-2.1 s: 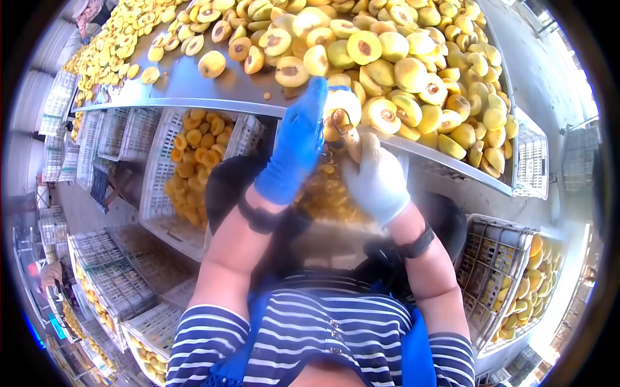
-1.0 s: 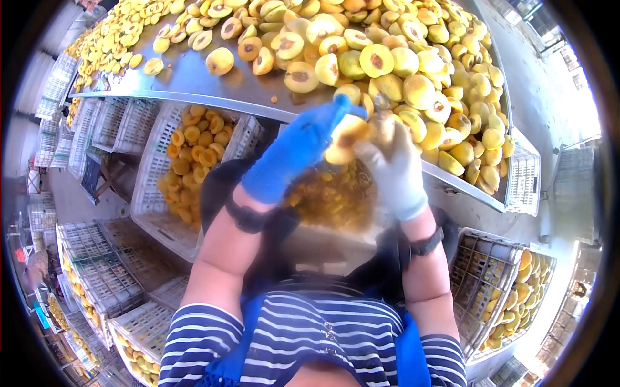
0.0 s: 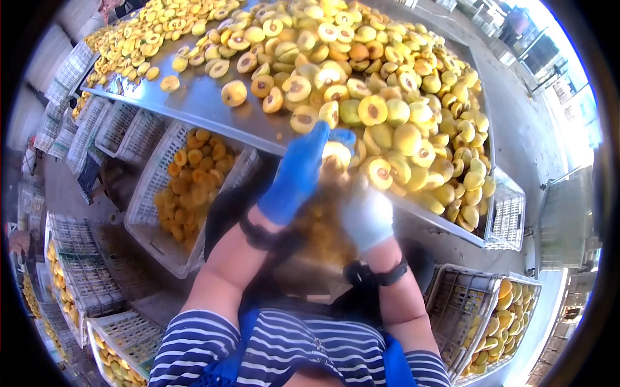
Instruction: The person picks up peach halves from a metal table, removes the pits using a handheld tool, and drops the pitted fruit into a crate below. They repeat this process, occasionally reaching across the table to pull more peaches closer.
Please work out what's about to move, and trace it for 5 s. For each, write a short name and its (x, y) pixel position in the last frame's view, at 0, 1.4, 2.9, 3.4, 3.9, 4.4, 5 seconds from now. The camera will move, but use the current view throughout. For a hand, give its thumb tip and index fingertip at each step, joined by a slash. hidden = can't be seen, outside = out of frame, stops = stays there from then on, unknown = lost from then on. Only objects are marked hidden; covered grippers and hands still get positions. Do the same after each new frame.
wooden-handled pitting tool: hidden (339, 216) (399, 183) (361, 176) (344, 180) (355, 191) (351, 199)
yellow peach half: (334, 158) (349, 197) hidden hidden hidden hidden hidden
yellow peach half: hidden hidden (372, 185) (352, 157) (351, 163) (360, 163) (354, 166)
left hand: (321, 128)/(345, 137) (359, 170)/(368, 172) (372, 177)/(379, 138) (353, 147)/(359, 130) (350, 139)/(357, 135) (355, 150)/(362, 139) (358, 163)/(368, 147)
right hand: (339, 196)/(350, 180) (323, 229)/(323, 220) (383, 190)/(383, 167) (345, 189)/(359, 182) (337, 196)/(348, 193) (333, 197)/(335, 191) (333, 199)/(335, 196)

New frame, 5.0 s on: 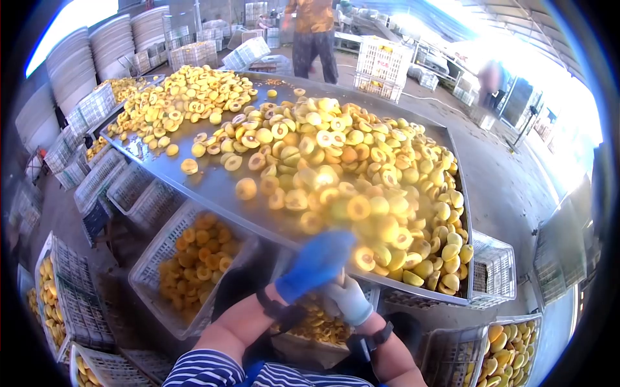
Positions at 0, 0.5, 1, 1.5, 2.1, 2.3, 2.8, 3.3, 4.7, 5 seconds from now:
wooden-handled pitting tool: (340, 277) (339, 274) (342, 266) (335, 266) (334, 272) (334, 272) (332, 279) (332, 285) (369, 265) (347, 263)
yellow peach half: (343, 253) (339, 255) (345, 249) (341, 248) (340, 251) (338, 256) (343, 265) (339, 270) hidden hidden
yellow peach half: (311, 223) (311, 223) (311, 223) (311, 223) (311, 223) (311, 223) (311, 223) (311, 223) (355, 255) (334, 248)
left hand: (345, 250)/(352, 238) (334, 248)/(339, 237) (335, 229)/(349, 227) (336, 234)/(343, 230) (338, 233)/(345, 233) (337, 235)/(346, 237) (351, 249)/(353, 252) (346, 249)/(357, 254) (359, 254)/(364, 235) (350, 254)/(352, 228)
right hand: (326, 277)/(328, 275) (322, 282)/(320, 277) (329, 274)/(331, 274) (319, 279)/(328, 271) (321, 281)/(327, 276) (319, 285)/(321, 284) (316, 287)/(316, 283) (324, 301)/(324, 301) (354, 270)/(352, 265) (335, 272)/(351, 260)

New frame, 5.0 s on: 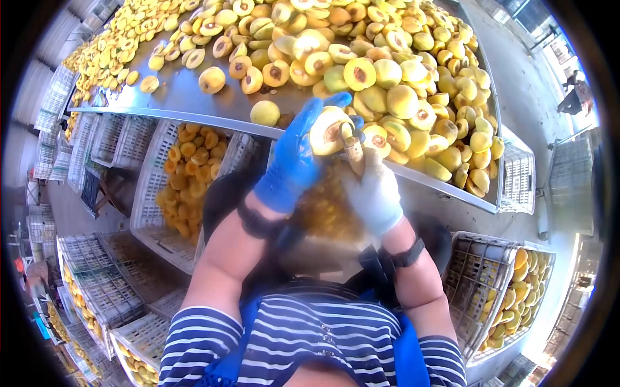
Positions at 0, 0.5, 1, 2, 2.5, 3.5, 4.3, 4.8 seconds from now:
wooden-handled pitting tool: (353, 151) (336, 164) (337, 173) (322, 202) (337, 183) (368, 144) (333, 152) (328, 162)
yellow peach half: (329, 132) (321, 142) (337, 144) (350, 184) hidden hidden hidden hidden
yellow-green peach half: (264, 113) (264, 113) (264, 113) (264, 113) (264, 113) (331, 138) (314, 131) (324, 136)
left hand: (353, 141)/(352, 101) (321, 123)/(336, 114) (329, 116)/(343, 115) (350, 159)/(357, 170) (214, 113)/(199, 97) (325, 109)/(344, 103) (291, 97)/(326, 96) (304, 105)/(327, 105)
right hand: (337, 166)/(358, 147) (325, 181)/(339, 173) (321, 186)/(329, 176) (318, 225)/(314, 217) (372, 239)/(373, 232) (347, 153)/(359, 151) (319, 168)/(335, 164) (315, 173)/(324, 172)

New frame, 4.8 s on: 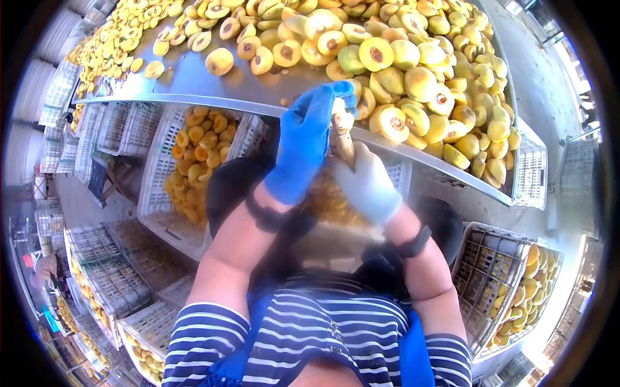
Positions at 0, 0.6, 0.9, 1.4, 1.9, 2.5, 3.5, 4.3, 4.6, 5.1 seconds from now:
wooden-handled pitting tool: (344, 144) (337, 165) (365, 199) (398, 163) (387, 124) (338, 151) (364, 142) (363, 151) (362, 153) (354, 174)
yellow-green peach half: (340, 117) (340, 137) hidden hidden hidden hidden hidden hidden hidden hidden
yellow-green peach half: (348, 92) (348, 92) (348, 92) (347, 92) (353, 127) (334, 112) (358, 117) (368, 121) (368, 124) (363, 149)
left hand: (319, 83)/(343, 84) (350, 126)/(367, 108) (218, 101)/(207, 91) (344, 74)/(353, 63) (358, 99)/(372, 88) (313, 80)/(341, 83) (350, 84)/(367, 88) (361, 95)/(372, 95) (360, 96)/(372, 97) (380, 125)/(385, 140)
right hand: (330, 156)/(340, 156) (336, 188)/(329, 186) (367, 217)/(368, 203) (385, 182)/(396, 170) (367, 139)/(381, 129) (328, 178)/(332, 159) (345, 157)/(346, 154) (344, 161)/(347, 159) (340, 166)/(345, 172) (335, 193)/(336, 191)

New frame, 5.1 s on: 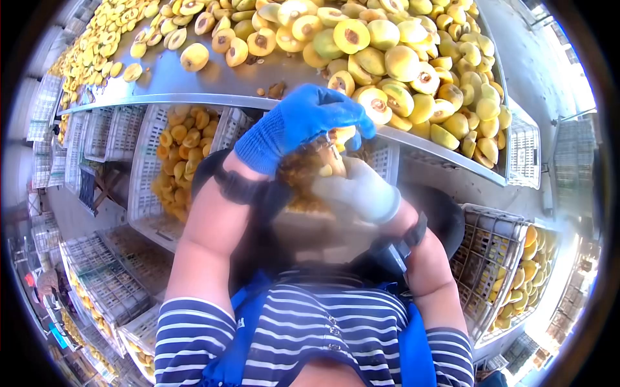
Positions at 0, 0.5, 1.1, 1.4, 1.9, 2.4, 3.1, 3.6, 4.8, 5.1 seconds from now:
wooden-handled pitting tool: (334, 161) (369, 191) (415, 138) (387, 103) (345, 89) (317, 127) (362, 162) (398, 116) (323, 148) (323, 152)
yellow peach half: (340, 84) (340, 84) (343, 79) (331, 87) (300, 108) (306, 97) hidden hidden hidden hidden
yellow peach half: (374, 104) (374, 104) (374, 104) (374, 104) (374, 104) (374, 104) (374, 104) (368, 106) (314, 120) (322, 122)
left hand: (357, 107)/(364, 122) (227, 95)/(208, 73) (353, 86)/(342, 63) (361, 125)/(373, 85) (305, 99)/(309, 65) (278, 58)/(317, 64) (339, 105)/(315, 55) (380, 135)/(378, 69) (311, 96)/(330, 89) (324, 114)/(338, 75)
right hand: (315, 181)/(317, 179) (361, 211)/(367, 195) (388, 146)/(394, 147) (366, 108)/(369, 100) (320, 106)/(337, 95) (298, 147)/(309, 136) (358, 187)/(370, 173) (380, 130)/(370, 130) (309, 168)/(310, 165) (314, 170)/(310, 172)

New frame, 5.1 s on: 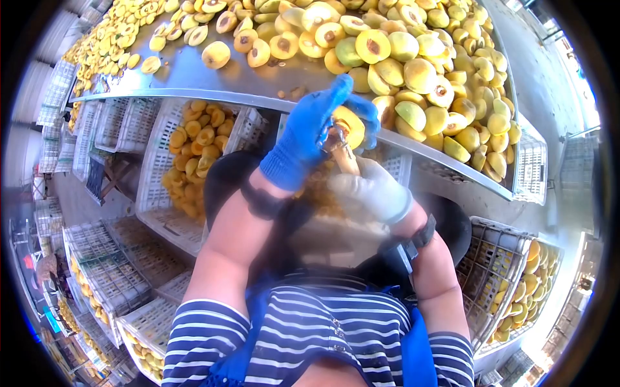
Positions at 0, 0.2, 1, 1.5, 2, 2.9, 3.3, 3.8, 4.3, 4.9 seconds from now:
wooden-handled pitting tool: (343, 157) (350, 174) (392, 141) (367, 133) (343, 137) (325, 132) (319, 138) (309, 161) (304, 166) (342, 165)
yellow peach half: (346, 128) (322, 116) hidden hidden hidden hidden hidden hidden hidden hidden
yellow peach half: (384, 110) (384, 110) (385, 113) (353, 110) (326, 103) (301, 110) (296, 110) (309, 138) (306, 141) (185, 135)
left hand: (349, 120)/(363, 84) (297, 70)/(344, 78) (385, 92)/(387, 84) (336, 83)/(363, 79) (323, 85)/(336, 71) (285, 82)/(312, 79) (290, 77)/(323, 81) (321, 102)/(330, 117) (316, 113)/(333, 120) (178, 97)/(174, 92)
right hand: (334, 174)/(329, 175) (361, 200)/(340, 196) (378, 159)/(393, 155) (359, 151)/(372, 138) (336, 153)/(353, 144) (324, 148)/(335, 139) (302, 164)/(306, 161) (295, 188)/(294, 177) (294, 193)/(292, 186) (333, 196)/(337, 184)

